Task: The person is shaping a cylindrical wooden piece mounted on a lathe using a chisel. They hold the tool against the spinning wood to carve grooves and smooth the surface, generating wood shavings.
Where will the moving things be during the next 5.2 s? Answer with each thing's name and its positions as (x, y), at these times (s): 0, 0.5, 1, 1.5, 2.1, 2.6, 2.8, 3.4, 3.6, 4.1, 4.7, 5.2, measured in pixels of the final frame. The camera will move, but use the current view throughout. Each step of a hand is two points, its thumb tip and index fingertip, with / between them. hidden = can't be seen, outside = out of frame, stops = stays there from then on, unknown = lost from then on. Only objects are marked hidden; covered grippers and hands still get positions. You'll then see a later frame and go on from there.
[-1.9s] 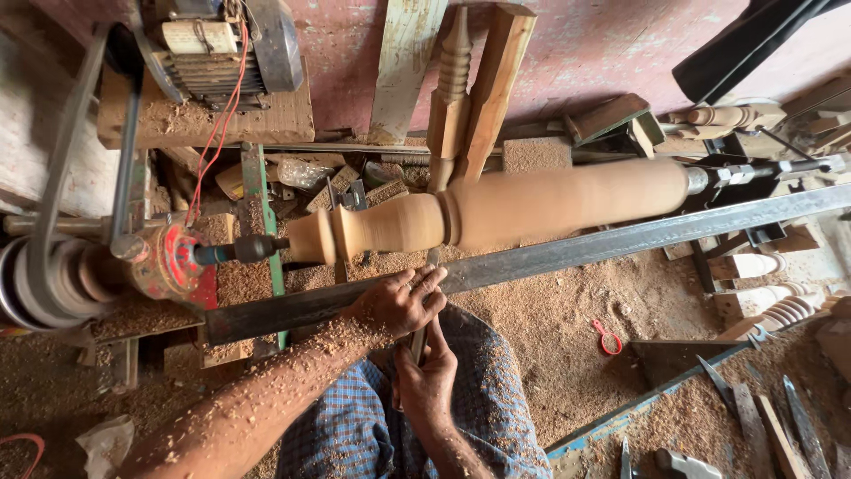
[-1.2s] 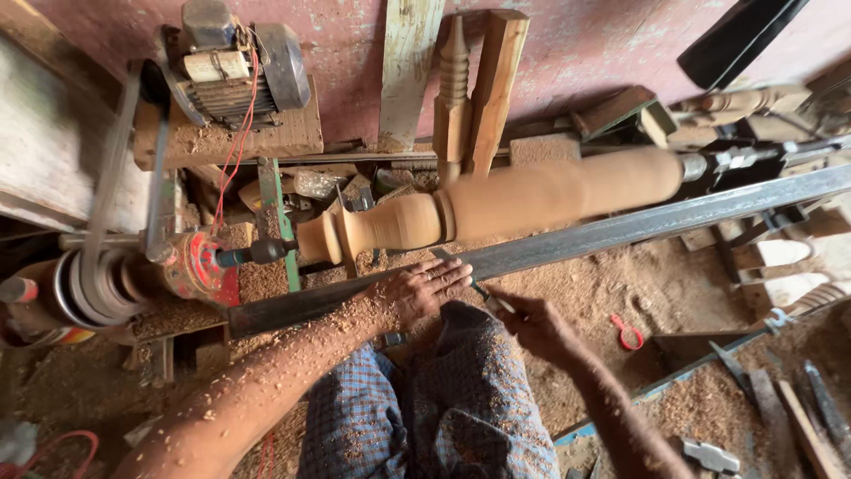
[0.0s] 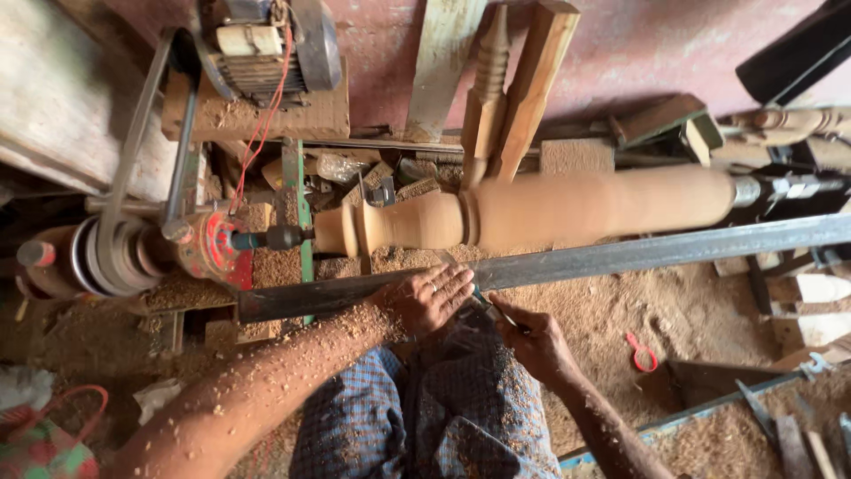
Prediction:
flat steel chisel with teal shank and wooden handle: (487, 306) (475, 314) (472, 309) (467, 316) (468, 315) (476, 313) (474, 313) (459, 314) (449, 315) (445, 324) (453, 317) (441, 316)
left hand: (462, 296)/(474, 284) (455, 296)/(467, 293) (452, 297)/(464, 291) (450, 297)/(458, 294) (427, 304)/(453, 286) (422, 320)/(461, 290) (433, 309)/(462, 289) (442, 296)/(454, 287) (441, 290)/(447, 283) (427, 310)/(439, 285) (415, 303)/(434, 281) (403, 306)/(420, 289)
right hand: (500, 322)/(492, 299) (490, 329)/(484, 312) (487, 329)/(483, 320) (477, 332)/(473, 314) (478, 335)/(477, 311) (488, 330)/(485, 305) (486, 334)/(483, 308) (467, 334)/(468, 308) (456, 334)/(456, 307) (449, 341)/(451, 314) (459, 335)/(461, 310) (448, 336)/(449, 309)

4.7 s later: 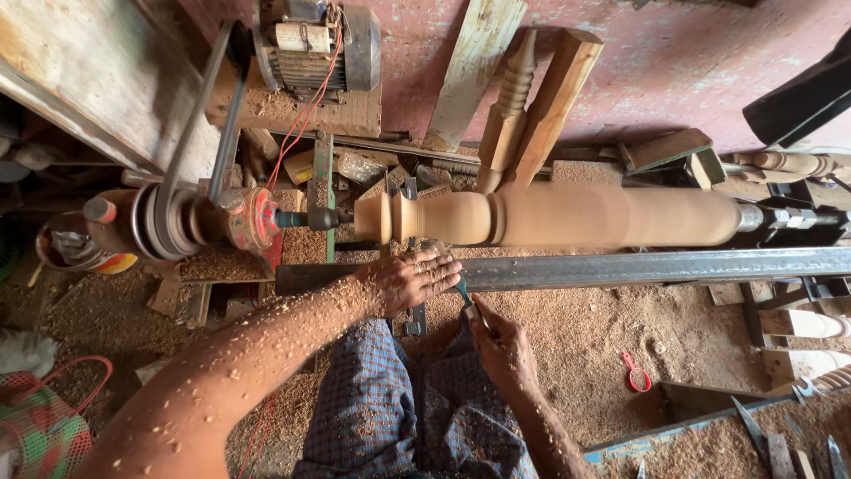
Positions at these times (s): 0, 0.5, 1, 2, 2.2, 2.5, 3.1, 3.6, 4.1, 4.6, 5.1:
flat steel chisel with teal shank and wooden handle: (468, 303) (459, 300) (464, 299) (456, 299) (450, 295) (447, 295) (455, 299) (461, 299) (454, 296) (470, 294) (472, 297)
left hand: (433, 287)/(454, 268) (424, 287)/(442, 272) (431, 284)/(449, 278) (428, 282)/(443, 272) (427, 282)/(437, 271) (428, 280)/(434, 268) (427, 284)/(442, 273) (427, 284)/(447, 274) (431, 303)/(427, 251) (428, 289)/(449, 270) (414, 278)/(463, 271)
right hand: (473, 321)/(475, 298) (464, 319)/(465, 296) (468, 319)/(468, 297) (463, 314)/(464, 289) (459, 314)/(461, 288) (458, 319)/(458, 292) (459, 318)/(463, 295) (466, 318)/(467, 293) (464, 319)/(464, 294) (472, 312)/(473, 290) (479, 313)/(480, 295)

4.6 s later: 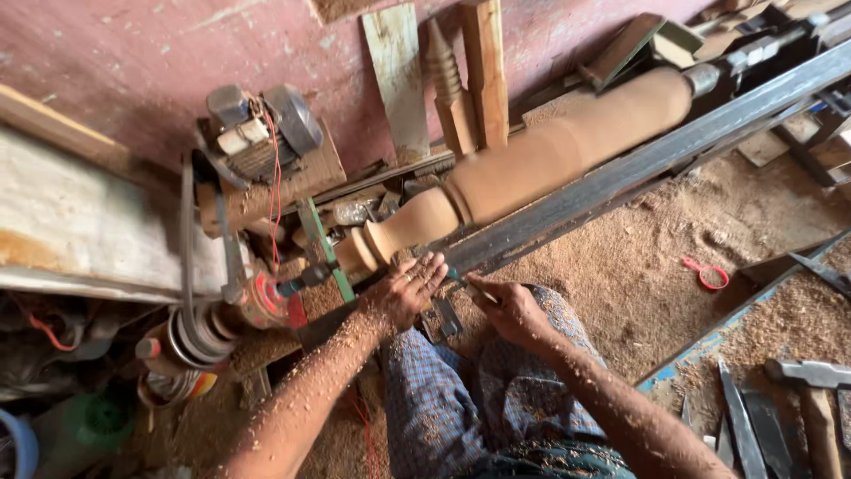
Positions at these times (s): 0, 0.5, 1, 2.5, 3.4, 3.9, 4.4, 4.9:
flat steel chisel with teal shank and wooden handle: (467, 283) (469, 285) (473, 287) (487, 276) (488, 283) (482, 284) (478, 285) (474, 287)
left hand: (430, 297)/(439, 271) (413, 294)/(450, 267) (411, 298)/(452, 267) (430, 282)/(460, 258) (425, 292)/(456, 270) (421, 288)/(452, 266) (421, 285)/(445, 265) (417, 286)/(434, 262)
right hand: (472, 300)/(466, 279) (479, 297)/(475, 280) (489, 303)/(481, 279) (505, 289)/(494, 269) (504, 291)/(497, 276) (499, 297)/(491, 279) (494, 297)/(487, 277) (489, 297)/(483, 278)

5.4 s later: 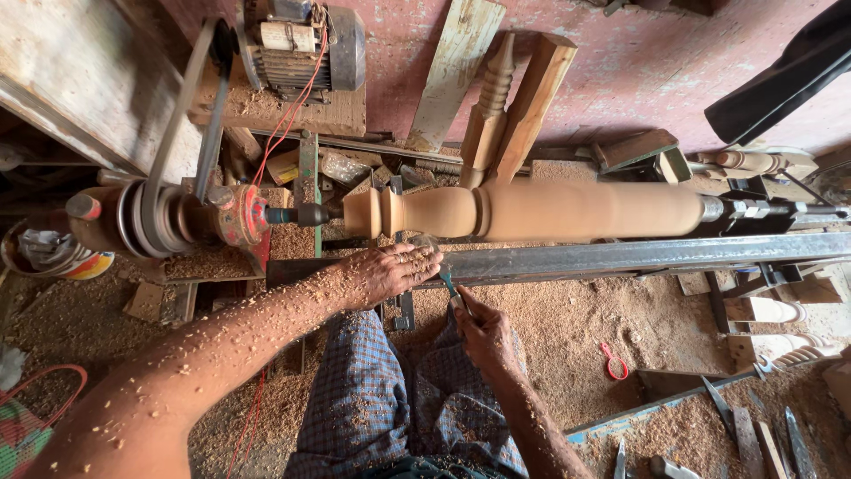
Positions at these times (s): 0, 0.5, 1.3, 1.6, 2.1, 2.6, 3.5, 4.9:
flat steel chisel with teal shank and wooden handle: (455, 295) (439, 301) (404, 302) (404, 300) (405, 296) (415, 297) (435, 299) (434, 303)
left hand: (402, 272)/(439, 268) (400, 289)/(435, 270) (404, 303)/(439, 268) (405, 292)/(439, 269) (404, 287)/(440, 262) (404, 283)/(448, 261) (405, 286)/(461, 261) (429, 296)/(462, 265)
right hand: (459, 312)/(462, 294) (446, 321)/(451, 293) (398, 312)/(421, 293) (396, 309)/(418, 292) (399, 304)/(420, 286) (407, 306)/(425, 287) (430, 308)/(442, 288) (429, 312)/(446, 289)

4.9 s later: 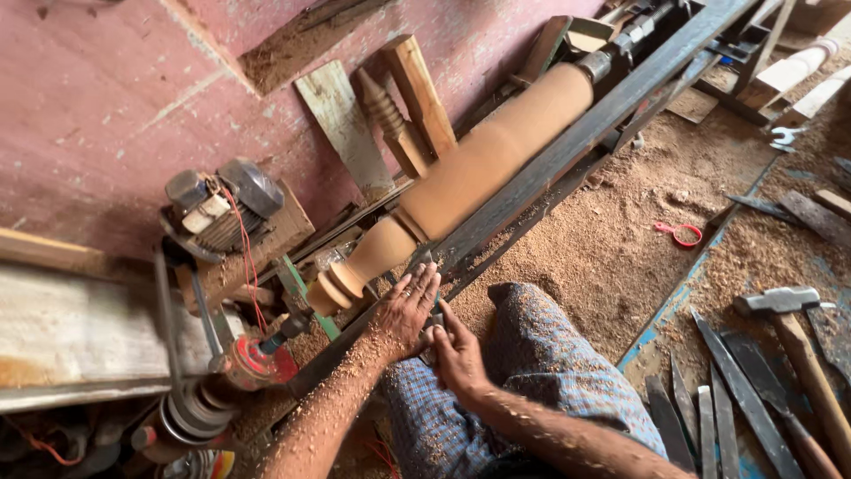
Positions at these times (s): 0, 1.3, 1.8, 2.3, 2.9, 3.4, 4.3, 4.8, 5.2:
flat steel chisel with teal shank and wooden handle: (437, 317) (434, 325) (384, 360) (396, 361) (421, 302) (416, 307) (404, 333) (388, 361) (400, 350)
left hand: (433, 313)/(435, 272) (418, 316)/(426, 299) (365, 360)/(378, 334) (377, 354)/(382, 332) (387, 324)/(393, 297) (390, 324)/(388, 299) (391, 317)/(386, 305) (387, 324)/(389, 305) (387, 345)/(390, 323)
right hand: (437, 328)/(440, 298) (429, 341)/(428, 312) (385, 383)/(390, 348) (400, 377)/(397, 358) (445, 306)/(428, 289) (433, 314)/(419, 295) (415, 352)/(408, 321) (374, 378)/(382, 338) (400, 368)/(395, 323)

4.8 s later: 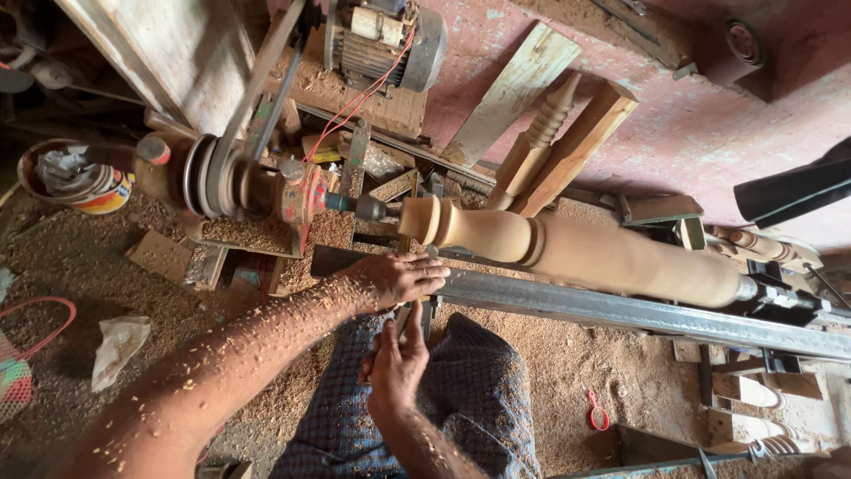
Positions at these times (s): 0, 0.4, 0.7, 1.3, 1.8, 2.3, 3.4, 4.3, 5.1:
flat steel chisel with teal shank and wooden handle: (402, 319) (429, 327) (398, 310) (387, 309) (408, 307) (441, 311) (390, 311) (433, 342) outside
left hand: (423, 289)/(443, 279) (414, 307)/(436, 297) (401, 293)/(424, 283) (396, 293)/(419, 281) (387, 292)/(429, 281) (402, 289)/(441, 282) (398, 292)/(422, 273) (418, 297)/(453, 293) (421, 347)/(426, 330)
right hand: (389, 325)/(418, 300) (421, 343)/(457, 310) (392, 326)/(415, 304) (376, 317)/(403, 298) (404, 324)/(419, 298) (447, 330)/(444, 302) (379, 319)/(402, 298) (445, 361)/(419, 343) outside

